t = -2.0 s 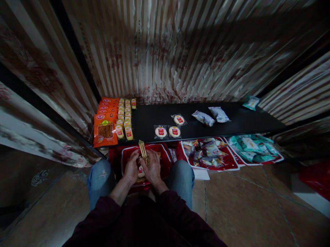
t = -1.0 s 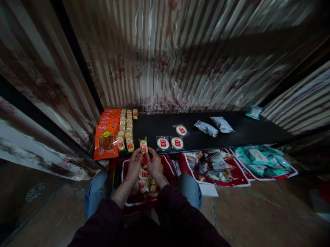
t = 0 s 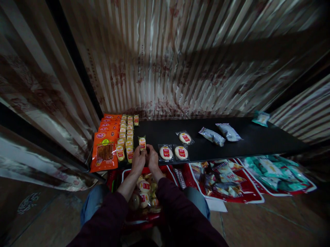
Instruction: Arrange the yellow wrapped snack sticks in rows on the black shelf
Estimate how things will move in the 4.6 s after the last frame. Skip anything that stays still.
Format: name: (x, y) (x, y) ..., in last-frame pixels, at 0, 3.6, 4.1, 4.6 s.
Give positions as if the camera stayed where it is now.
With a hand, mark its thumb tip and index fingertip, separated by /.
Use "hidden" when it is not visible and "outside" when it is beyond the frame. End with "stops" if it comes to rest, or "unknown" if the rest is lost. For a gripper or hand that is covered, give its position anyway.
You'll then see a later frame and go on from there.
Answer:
yellow wrapped snack stick with red label: (142, 143) (136, 124) stops
right hand: (146, 150)/(145, 146) (138, 129)/(138, 125) (141, 132)/(140, 126) (145, 141)/(141, 138)

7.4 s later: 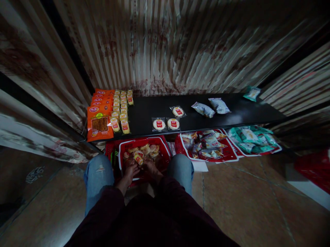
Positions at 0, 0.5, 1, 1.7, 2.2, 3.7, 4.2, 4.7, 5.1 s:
yellow wrapped snack stick with red label: (138, 158) (139, 165) (141, 162) (140, 157) (142, 153) (143, 145) (139, 147) stops
left hand: (137, 165)/(136, 160) (136, 165)/(135, 162) (139, 164)/(138, 161) (139, 160)/(136, 159) (141, 159)/(138, 156) unknown

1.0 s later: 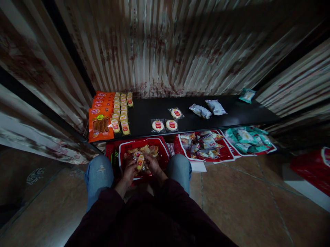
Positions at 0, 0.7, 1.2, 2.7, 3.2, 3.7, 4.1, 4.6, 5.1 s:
yellow wrapped snack stick with red label: (140, 162) (140, 157) (141, 153) (142, 145) (139, 147) stops

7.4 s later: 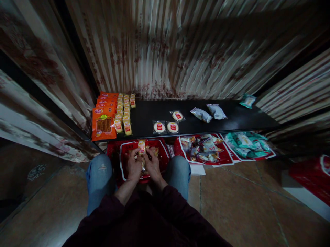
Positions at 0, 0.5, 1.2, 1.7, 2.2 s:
yellow wrapped snack stick with red label: (142, 147) (142, 142) (142, 129) (141, 121) (139, 115)
left hand: (139, 157)/(140, 150) (138, 153)/(140, 145) (139, 139)/(140, 132) (140, 130)/(141, 124) (141, 122)/(141, 118)
right hand: (144, 153)/(144, 149) (145, 147)/(144, 144) (144, 134)/(144, 133) (143, 126)/(143, 126) (142, 119)/(142, 120)

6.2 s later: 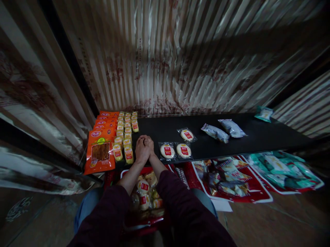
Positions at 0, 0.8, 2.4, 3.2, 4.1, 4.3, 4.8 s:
left hand: (145, 141)/(145, 139) (154, 186)/(155, 180) (140, 181)/(142, 176) (145, 195)/(150, 186) (144, 198)/(145, 183) (144, 196)/(146, 181) (146, 193)/(147, 180)
right hand: (144, 141)/(139, 139) (151, 181)/(145, 174) (143, 175)/(142, 176) (152, 180)/(149, 183) (154, 189)/(151, 185) stops

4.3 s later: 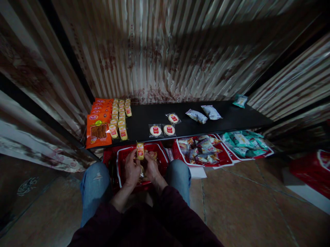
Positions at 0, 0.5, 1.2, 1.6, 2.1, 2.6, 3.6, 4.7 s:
yellow wrapped snack stick with red label: (140, 151) (140, 149) (140, 144) (137, 145) (139, 146) stops
left hand: (136, 159)/(138, 150) (138, 156)/(138, 148) (139, 150)/(137, 146) stops
right hand: (144, 154)/(142, 152) (143, 153)/(143, 151) (142, 151)/(142, 146) (142, 151)/(143, 145) (142, 151)/(143, 146) (142, 153)/(142, 147) (138, 157)/(137, 149) (143, 156)/(140, 149)

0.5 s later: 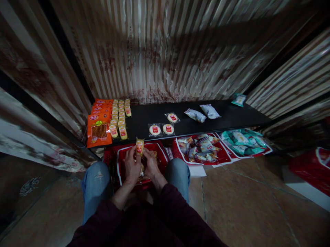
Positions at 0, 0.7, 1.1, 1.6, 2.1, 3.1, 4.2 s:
left hand: (137, 154)/(138, 147) (138, 149)/(137, 145) stops
right hand: (143, 151)/(142, 150) (141, 149)/(142, 145) (141, 149)/(142, 144) (141, 149)/(143, 144) (141, 152)/(141, 145) (137, 155)/(137, 147) (143, 154)/(139, 147)

